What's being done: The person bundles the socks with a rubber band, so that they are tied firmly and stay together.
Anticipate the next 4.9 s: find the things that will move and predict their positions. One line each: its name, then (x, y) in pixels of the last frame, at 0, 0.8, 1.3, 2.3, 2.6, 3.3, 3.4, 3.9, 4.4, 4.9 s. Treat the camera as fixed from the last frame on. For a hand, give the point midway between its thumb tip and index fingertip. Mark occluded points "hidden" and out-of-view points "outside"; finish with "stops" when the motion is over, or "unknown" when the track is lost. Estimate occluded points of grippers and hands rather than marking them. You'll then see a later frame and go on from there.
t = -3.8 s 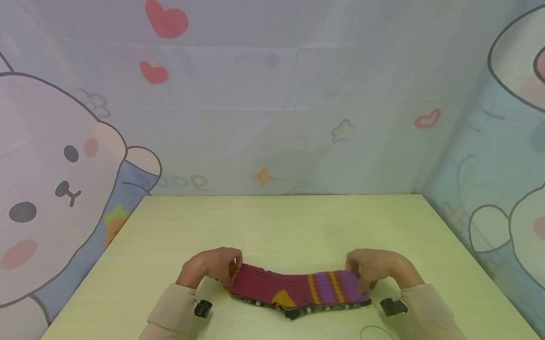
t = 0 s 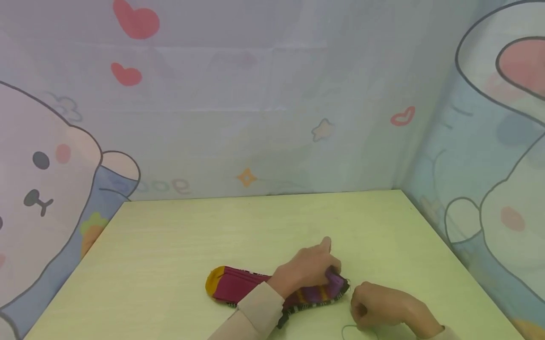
thin rubber band: (358, 333) (357, 326) (352, 277) (341, 260) (323, 274) (316, 272) stops
left hand: (328, 270) (318, 273) (314, 272) (312, 273) (311, 272) (312, 256) (311, 258) (306, 261) stops
right hand: (354, 316) (350, 305) (347, 264) (330, 253) (315, 263) (307, 264) (307, 264) (311, 267) (308, 269) (314, 264)

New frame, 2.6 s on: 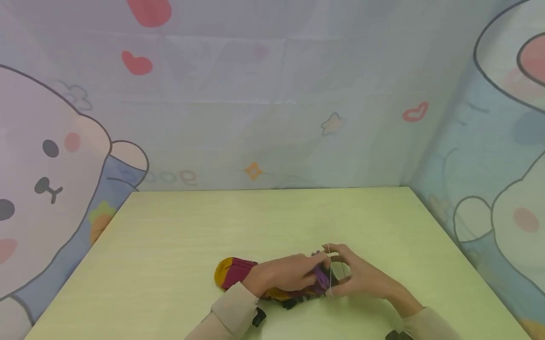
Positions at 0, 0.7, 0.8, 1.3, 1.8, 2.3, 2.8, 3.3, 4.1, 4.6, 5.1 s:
thin rubber band: (330, 270) (324, 268) (323, 268) (324, 269) (323, 272) (325, 271) (334, 268) (336, 267) (340, 265) hidden hidden
left hand: (317, 267) (319, 252) (318, 254) (313, 257) (312, 259) (316, 258) (326, 260) (327, 265) (324, 264) (326, 269) (325, 270)
right hand: (322, 258) (314, 259) (314, 260) (317, 262) (314, 264) (320, 259) (324, 247) (326, 246) (327, 247) (328, 262) (330, 273)

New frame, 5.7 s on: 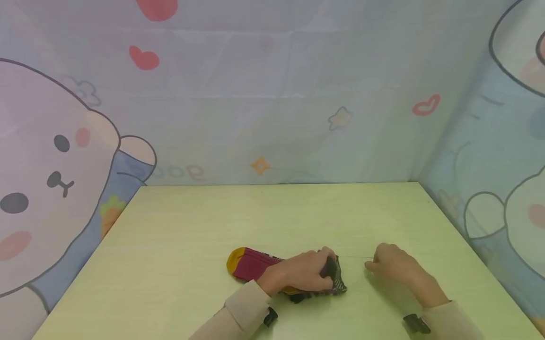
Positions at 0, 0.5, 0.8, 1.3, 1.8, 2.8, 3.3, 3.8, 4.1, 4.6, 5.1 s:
stack of socks, maroon and purple on top: (288, 275) (288, 275) (288, 276) (288, 276) (289, 275) (294, 275) (295, 275) (296, 274) (296, 273) (298, 268) (300, 266)
thin rubber band: (358, 258) (379, 228) (368, 239) (350, 246) (343, 259) (341, 258) (341, 264) (340, 266) (341, 268) (341, 263) (346, 263)
left hand: (328, 264) (326, 265) (326, 266) (327, 267) (332, 254) (324, 247) (328, 246) (328, 253) (329, 255) (328, 259) (312, 257)
right hand: (365, 266) (377, 230) (363, 228) (333, 236) (327, 250) (326, 252) (331, 261) (337, 264) (338, 264) (336, 253) (342, 253)

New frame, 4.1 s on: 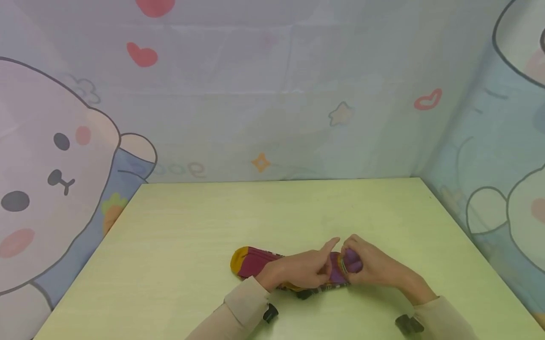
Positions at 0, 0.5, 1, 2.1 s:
left hand: (330, 251) (329, 256) (313, 254) unknown
right hand: (339, 261) (337, 249) (343, 249) unknown

